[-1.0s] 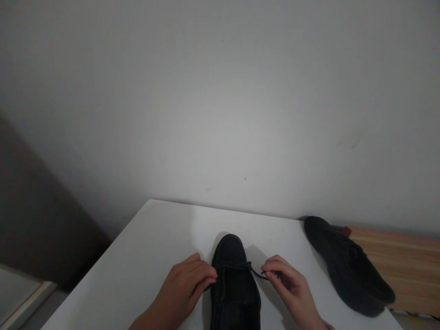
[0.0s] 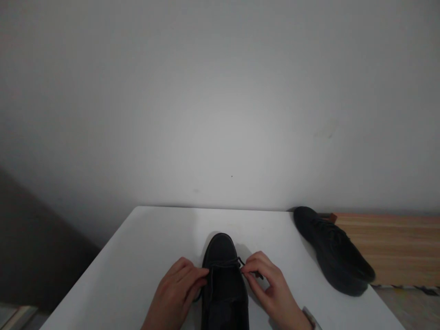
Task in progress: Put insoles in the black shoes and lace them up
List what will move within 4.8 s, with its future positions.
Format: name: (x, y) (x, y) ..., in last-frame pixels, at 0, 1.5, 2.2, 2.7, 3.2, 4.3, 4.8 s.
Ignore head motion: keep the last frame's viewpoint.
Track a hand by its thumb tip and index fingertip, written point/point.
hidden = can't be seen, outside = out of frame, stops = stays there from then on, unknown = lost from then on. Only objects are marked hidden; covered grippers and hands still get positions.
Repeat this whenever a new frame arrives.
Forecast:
black shoe: (224, 283) (225, 288) (217, 306) stops
black shoelace: (225, 264) (226, 266) (224, 274) (224, 276) (224, 278) (222, 280) (221, 281)
left hand: (205, 279)/(210, 275) (205, 287)/(220, 277) unknown
right hand: (247, 272)/(241, 278) (249, 294)/(230, 271) outside unknown

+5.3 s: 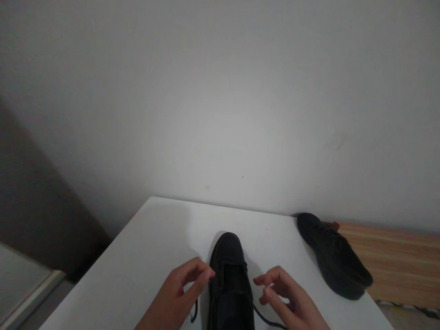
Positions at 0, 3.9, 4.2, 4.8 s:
black shoelace: (231, 266) (241, 315) (236, 288) (229, 264)
left hand: (211, 270)/(209, 285) outside (225, 288)/(236, 286) (174, 235)/(175, 230)

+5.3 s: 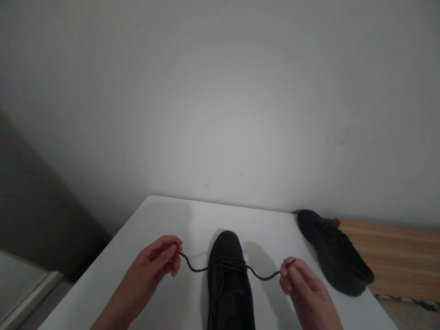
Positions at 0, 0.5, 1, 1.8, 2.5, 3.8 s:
left hand: (181, 244)/(183, 244) (212, 276)/(217, 282) (215, 275)/(221, 280) (218, 285)/(226, 268) (218, 282)/(229, 288) (219, 287)/(225, 278)
right hand: (290, 266)/(284, 265) (258, 273)/(256, 278) (256, 275)/(252, 278) (253, 282)/(246, 277) (252, 287)/(237, 281) (253, 293)/(257, 292)

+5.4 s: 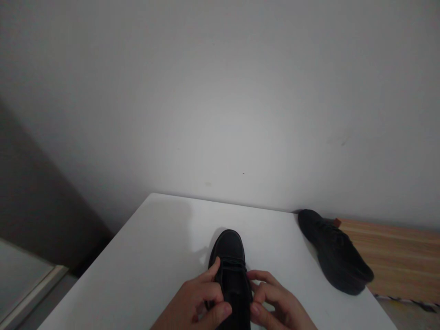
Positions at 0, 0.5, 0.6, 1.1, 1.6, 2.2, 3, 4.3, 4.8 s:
black shoe: (230, 280) (230, 262) stops
black shoelace: (233, 267) (233, 269) (232, 273) (243, 283) (241, 263) (230, 267) (231, 270) (232, 270) (234, 267)
left hand: (229, 307)/(219, 327) (221, 285)/(219, 303) (227, 287)/(228, 305) (253, 308)/(241, 321) (228, 278)/(240, 283) (198, 238)/(197, 235) (208, 275)/(214, 282) (213, 293)/(229, 287) (226, 289)/(237, 297)
right hand: (252, 303)/(254, 316) (261, 297)/(253, 296) unknown

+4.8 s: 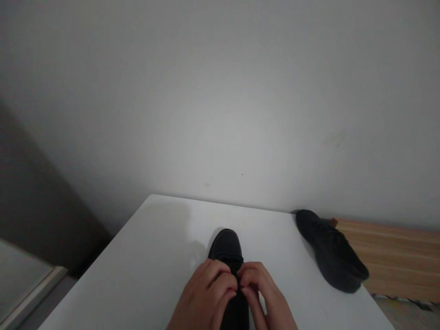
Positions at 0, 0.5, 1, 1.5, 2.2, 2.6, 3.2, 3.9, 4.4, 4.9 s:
black shoelace: (232, 266) (234, 266) (230, 271) (229, 269) (232, 276) (233, 272) (227, 265) (228, 276) (235, 274) (240, 275)
left hand: (224, 287)/(235, 295) (229, 285)/(237, 292) (225, 278)/(232, 290) (228, 275)/(236, 281) (237, 282)/(243, 286) (236, 281)/(244, 282) (233, 292)/(241, 286) (219, 282)/(214, 289) (230, 273)/(230, 279) (238, 284)/(238, 289)
right hand: (248, 283)/(241, 293) (226, 292)/(221, 292) (244, 286)/(237, 267) (244, 294)/(239, 285) (234, 286)/(229, 265) (240, 294)/(237, 294) (239, 276)/(226, 268) (253, 279)/(249, 282) (253, 281)/(248, 283) (250, 284)/(244, 291)

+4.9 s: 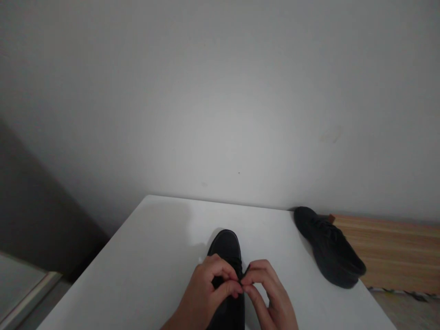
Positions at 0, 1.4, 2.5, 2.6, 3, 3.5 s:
black shoelace: (238, 274) (232, 269) (228, 274) stops
left hand: (237, 284)/(237, 288) (225, 286)/(235, 293) (219, 279)/(225, 290) (217, 280)/(221, 292) (210, 283)/(208, 261) (209, 311)/(216, 259)
right hand: (248, 283)/(243, 290) (247, 285)/(237, 268) (242, 275)/(233, 276) (242, 276)/(233, 277) (250, 273)/(245, 261) (242, 298)/(241, 261)

